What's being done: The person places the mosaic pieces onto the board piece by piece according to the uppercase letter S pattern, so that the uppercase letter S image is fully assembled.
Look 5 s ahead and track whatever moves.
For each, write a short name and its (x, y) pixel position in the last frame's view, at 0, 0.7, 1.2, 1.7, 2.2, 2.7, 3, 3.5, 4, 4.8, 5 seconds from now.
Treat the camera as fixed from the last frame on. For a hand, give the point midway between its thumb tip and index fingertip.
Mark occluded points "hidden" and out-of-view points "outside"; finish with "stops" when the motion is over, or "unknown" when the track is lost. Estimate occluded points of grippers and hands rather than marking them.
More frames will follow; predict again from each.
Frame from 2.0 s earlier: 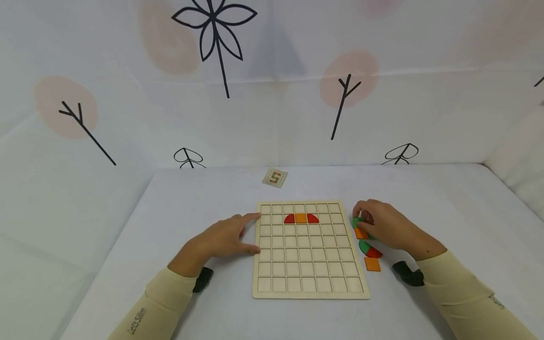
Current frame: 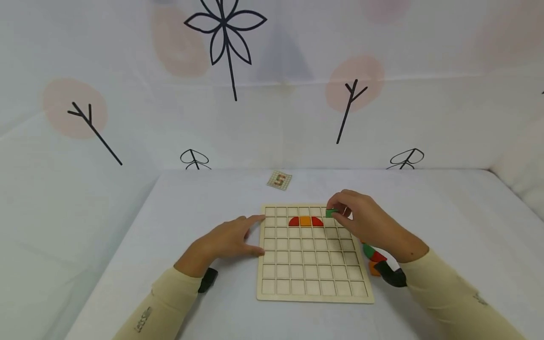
green square tile: (331, 212) (305, 204) (297, 210) (294, 219) (293, 228) stops
right hand: (339, 216) (312, 208) (304, 213) (302, 219) (301, 230) (301, 231) stops

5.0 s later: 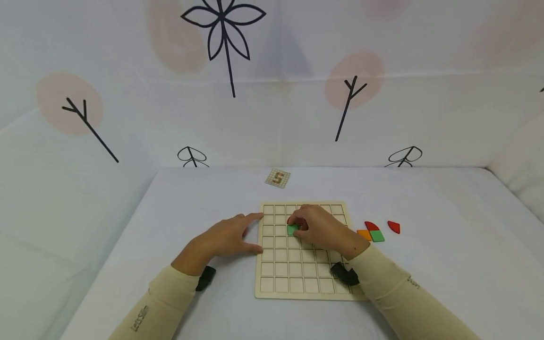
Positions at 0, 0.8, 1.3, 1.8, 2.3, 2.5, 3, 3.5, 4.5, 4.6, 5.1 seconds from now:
right hand: (299, 232) (300, 229) (331, 233) (359, 234) (372, 234) (372, 234) (377, 238) (374, 245) (370, 251) stops

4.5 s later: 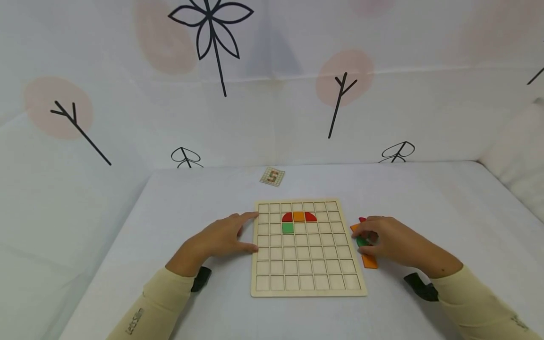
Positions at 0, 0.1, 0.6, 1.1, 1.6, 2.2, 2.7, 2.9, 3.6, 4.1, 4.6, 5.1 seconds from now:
green quarter-circle tile: (361, 243) (361, 242) (362, 241) (362, 236) (356, 235) (324, 223) (301, 210) (295, 211) (290, 235) (290, 239) stops
right hand: (364, 247) (364, 247) (366, 245) (366, 241) (362, 240) (329, 230) (304, 217) (297, 218) (293, 240) (293, 245) stops

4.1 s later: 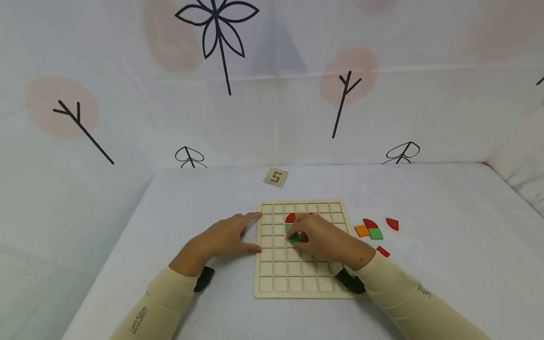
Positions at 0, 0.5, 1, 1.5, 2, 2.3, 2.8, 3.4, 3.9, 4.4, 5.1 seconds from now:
right hand: (297, 246) (298, 247) (301, 245) (298, 245) (298, 244) (298, 244) (309, 233) (355, 223) (363, 230) stops

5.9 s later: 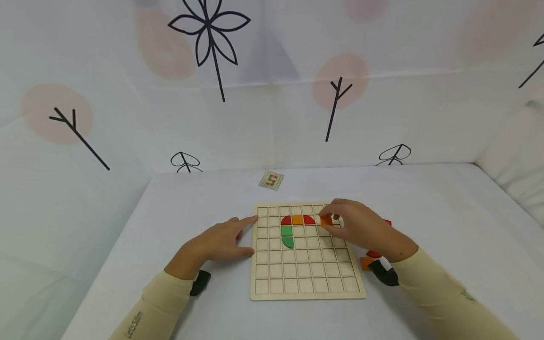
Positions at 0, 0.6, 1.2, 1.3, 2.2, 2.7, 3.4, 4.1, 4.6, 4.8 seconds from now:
orange square tile: (326, 220) (307, 213) (300, 228) (299, 232) (304, 241) stops
right hand: (331, 226) (310, 216) (303, 231) (303, 235) (307, 245) (308, 245) (308, 244) (307, 246) (310, 242) (321, 234)

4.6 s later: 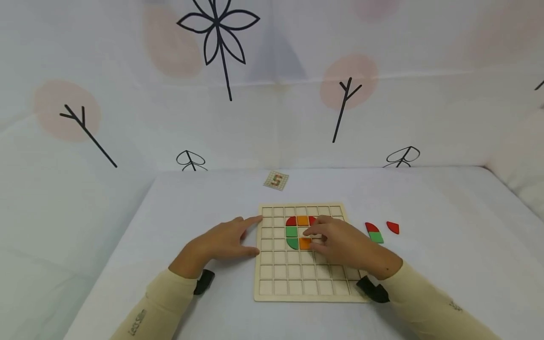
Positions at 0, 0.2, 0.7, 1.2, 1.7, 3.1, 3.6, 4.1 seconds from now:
right hand: (316, 244) (327, 235) (362, 238) (378, 236) (378, 234) (375, 235) (374, 235) (370, 229)

